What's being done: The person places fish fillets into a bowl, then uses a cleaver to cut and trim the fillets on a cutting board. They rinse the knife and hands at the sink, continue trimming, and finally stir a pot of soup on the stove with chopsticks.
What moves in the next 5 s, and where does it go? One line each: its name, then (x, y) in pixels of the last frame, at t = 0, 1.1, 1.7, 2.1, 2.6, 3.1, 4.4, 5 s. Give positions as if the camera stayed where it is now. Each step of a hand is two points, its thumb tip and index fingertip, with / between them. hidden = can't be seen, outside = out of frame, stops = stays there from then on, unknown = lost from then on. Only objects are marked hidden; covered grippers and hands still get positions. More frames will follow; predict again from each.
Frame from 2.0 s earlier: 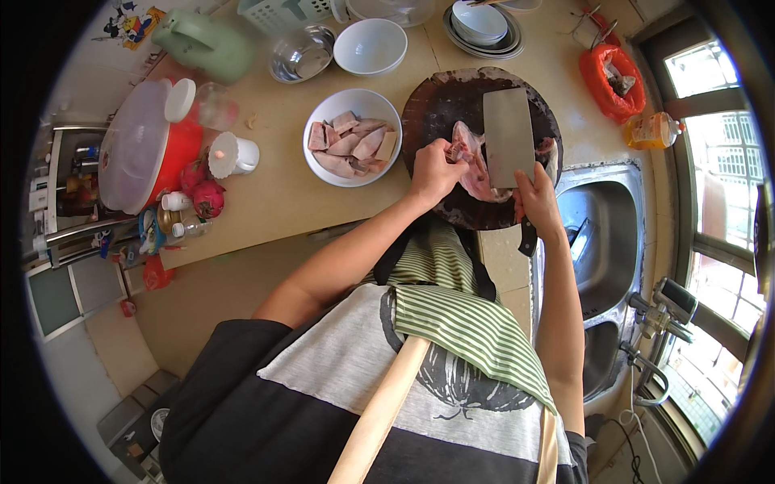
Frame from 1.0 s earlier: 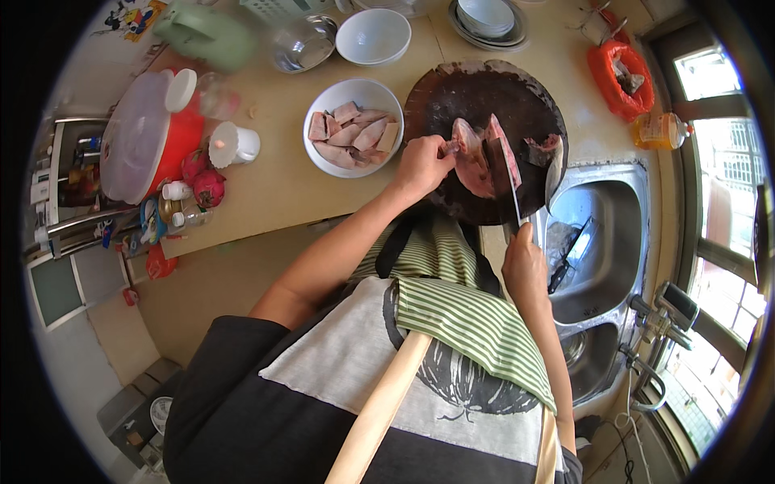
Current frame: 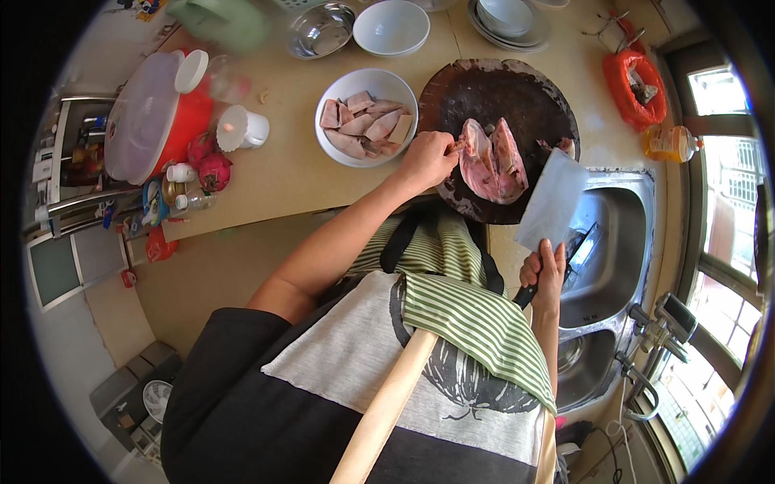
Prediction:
steel cleaver with black handle: (550, 211) (519, 170) (516, 154) (568, 159) (543, 208) (524, 201) (547, 201) (509, 177)
fish piece with pale yellowish skin: (478, 162) (474, 160) (474, 159) (485, 161) (470, 151) (471, 151) (485, 120) (461, 125)
long pink bony fish piece: (509, 160) hidden hidden (525, 152) (521, 142) stops
left hand: (456, 151)/(450, 154) (450, 155)/(441, 159) (446, 153)/(446, 152) (458, 157)/(451, 157) (449, 144)/(444, 144) (460, 148)/(452, 130) (485, 141)/(501, 130) (465, 163)/(469, 149)
right hand: (545, 239)/(543, 245) (525, 205)/(530, 209) (520, 195)/(527, 193) (556, 213)/(564, 223) (543, 246)/(551, 250) (524, 240)/(532, 246) (544, 249)/(552, 256) (549, 231)/(554, 229)

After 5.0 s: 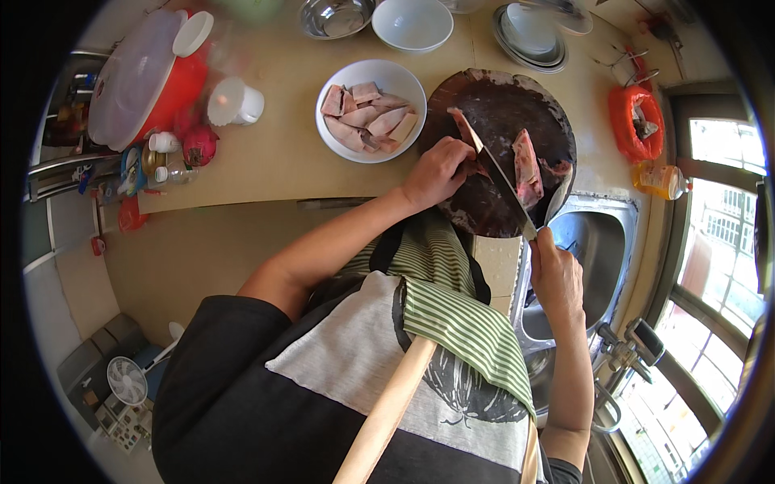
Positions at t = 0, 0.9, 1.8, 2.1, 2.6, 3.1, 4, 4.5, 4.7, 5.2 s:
steel cleaver with black handle: (506, 191) (492, 179) (492, 152) (498, 164) (509, 168) (501, 181) (526, 185) (508, 195) (506, 209) (539, 297)
fish piece with pale yellowish skin: (466, 133) (454, 129) (486, 131) (462, 124) (437, 113) (446, 108) (466, 123) (481, 109) (491, 118) (548, 163)
small reddish fish scrap: hidden hidden hidden hidden (465, 145) (469, 147) (477, 149) (482, 148) (484, 147) (481, 153)
left hand: (463, 170)/(471, 158) (465, 172)/(464, 164) (463, 138)/(463, 134) (464, 150)/(464, 141) (452, 172)/(452, 159) (473, 160)/(476, 149) (470, 160)/(469, 154) (480, 152)/(486, 138) (474, 150)/(483, 139) (477, 158)/(476, 152)
right hand: (537, 249)/(543, 247) (516, 237)/(521, 215) (490, 186)/(502, 187) (500, 213)/(511, 216) (509, 229)/(516, 235) (503, 229)/(513, 229) (513, 229)/(523, 236) (507, 224)/(513, 230) (510, 241)/(512, 246) (524, 321)/(522, 321)

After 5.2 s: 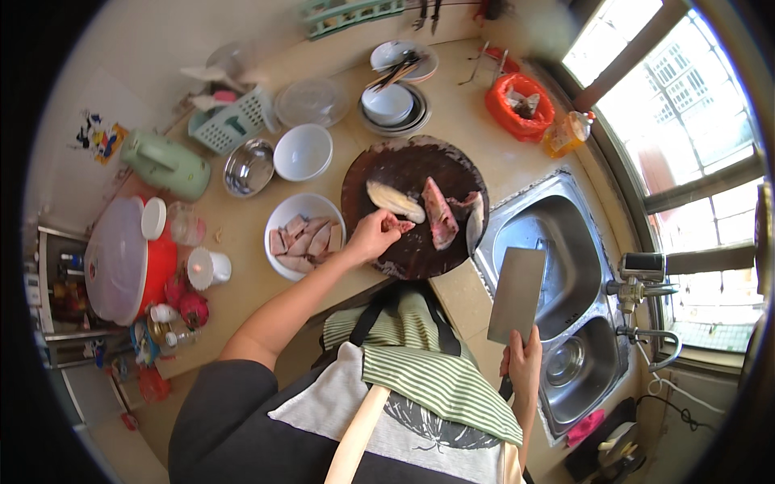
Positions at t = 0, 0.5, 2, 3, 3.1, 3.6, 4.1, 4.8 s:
steel cleaver with black handle: (515, 305) (534, 347) (509, 341) (503, 322) (501, 311) (483, 283) (474, 275) (504, 291)
long pink bony fish piece: (440, 214) (440, 214) (409, 174) (427, 172) stops
fish piece with grey fin: (473, 218) (473, 218) (473, 218) (451, 194) (444, 200) (439, 236) (439, 235) (452, 230)
small reddish fish scrap: (403, 225) (520, 102) hidden hidden hidden hidden hidden hidden
left hand: (402, 231)/(399, 226) (538, 125)/(526, 109) (453, 202)/(469, 170) (449, 187)/(449, 196) (440, 193)/(442, 203) (421, 247)/(416, 242) (440, 245)/(439, 253) (440, 241)/(441, 225)
right hand: (514, 331)/(514, 332) (521, 373)/(519, 373) (497, 368)/(499, 373) (497, 352)/(500, 355) (496, 345)/(499, 347) (484, 318)/(492, 321) (477, 311)/(485, 312) (503, 325)/(508, 328)

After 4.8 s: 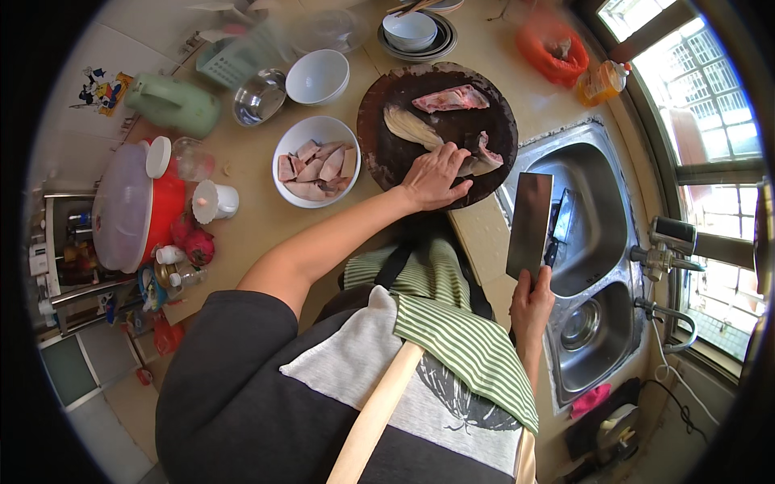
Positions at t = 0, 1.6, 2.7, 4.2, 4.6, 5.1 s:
steel cleaver with black handle: (529, 235) (503, 170) (495, 173) (511, 141) (498, 150) (505, 165)
fish piece with grey fin: (477, 161) (478, 172) (469, 172) (469, 142) (472, 152) (474, 155)
left hand: (463, 173)/(465, 155) (461, 177)/(463, 171) (458, 170)/(458, 163) (446, 137)/(452, 127) (456, 164)/(456, 138) (448, 152)/(451, 151)
right hand: (525, 272)/(530, 276) (542, 192)/(551, 184) (522, 216)/(521, 200) (524, 186)/(537, 188) (516, 198)/(518, 190) (515, 191)/(527, 195)

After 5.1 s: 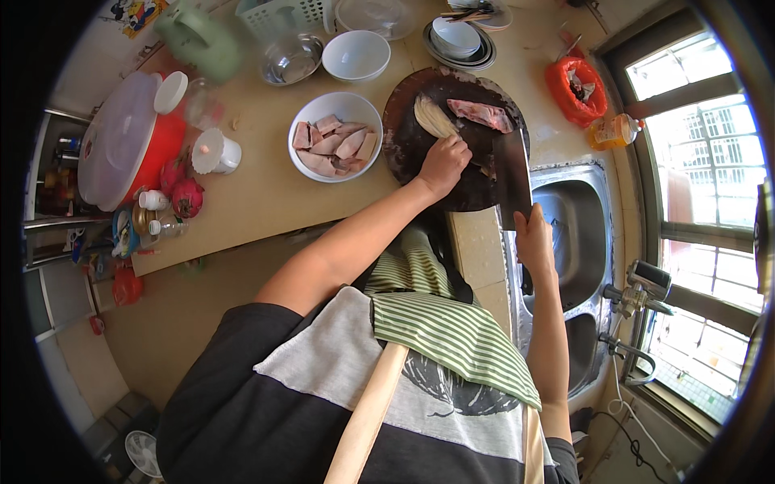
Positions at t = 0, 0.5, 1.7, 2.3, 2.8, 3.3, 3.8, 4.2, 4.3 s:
steel cleaver with black handle: (513, 184) (508, 172) (523, 188) (500, 202) (514, 188) (501, 207) (490, 182) (479, 177) (485, 186)
fish piece with grey fin: (484, 168) (482, 171) (484, 173) (476, 180) (482, 175) (473, 164) (464, 171) (454, 174) (442, 167)
left hand: (461, 160)/(465, 159) (457, 162)/(462, 160) (452, 162)/(462, 158) (449, 162)/(459, 159) (449, 165)/(459, 162) (439, 144)/(450, 143) (438, 153)/(442, 155) (424, 156)/(431, 156) (418, 146)/(425, 147)
right hand: (517, 210)/(527, 216) (508, 207)/(513, 205) (522, 224)/(533, 230) (502, 245)/(507, 244) (514, 235)/(520, 231) (502, 251)/(512, 252) (493, 232)/(504, 233) (490, 224)/(498, 220) (493, 233)/(501, 229)

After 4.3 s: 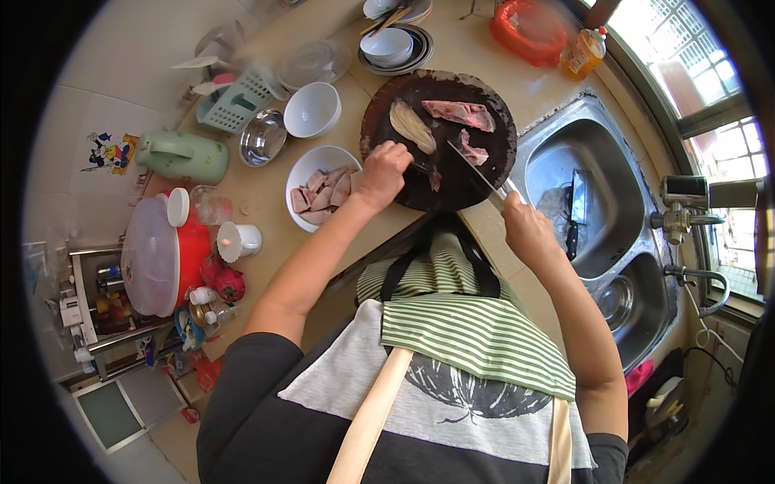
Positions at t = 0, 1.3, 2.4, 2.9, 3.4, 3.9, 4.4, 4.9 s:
steel cleaver with black handle: (480, 173) (538, 255) (537, 277) stops
fish piece with grey fin: (430, 174) (447, 93) stops
small pink fish chunk: (473, 150) (495, 169) (614, 219) (618, 222) (614, 216) (615, 224) stops
faucet lever handle: hidden (677, 235) (664, 240) (653, 249) stops
left hand: (401, 164)/(408, 162) (489, 158)/(488, 140) (607, 202)/(603, 202) (613, 211)/(607, 211) (600, 185)/(606, 203) (606, 227)/(608, 232) (596, 228)/(594, 224) (611, 222)/(608, 227)
right hand: (506, 215)/(512, 208) (546, 300)/(547, 282) (658, 245)/(660, 236) (616, 225)/(615, 227) (602, 226)/(603, 222) (607, 233)/(610, 230) (603, 226)/(599, 220) (627, 238)/(624, 232)

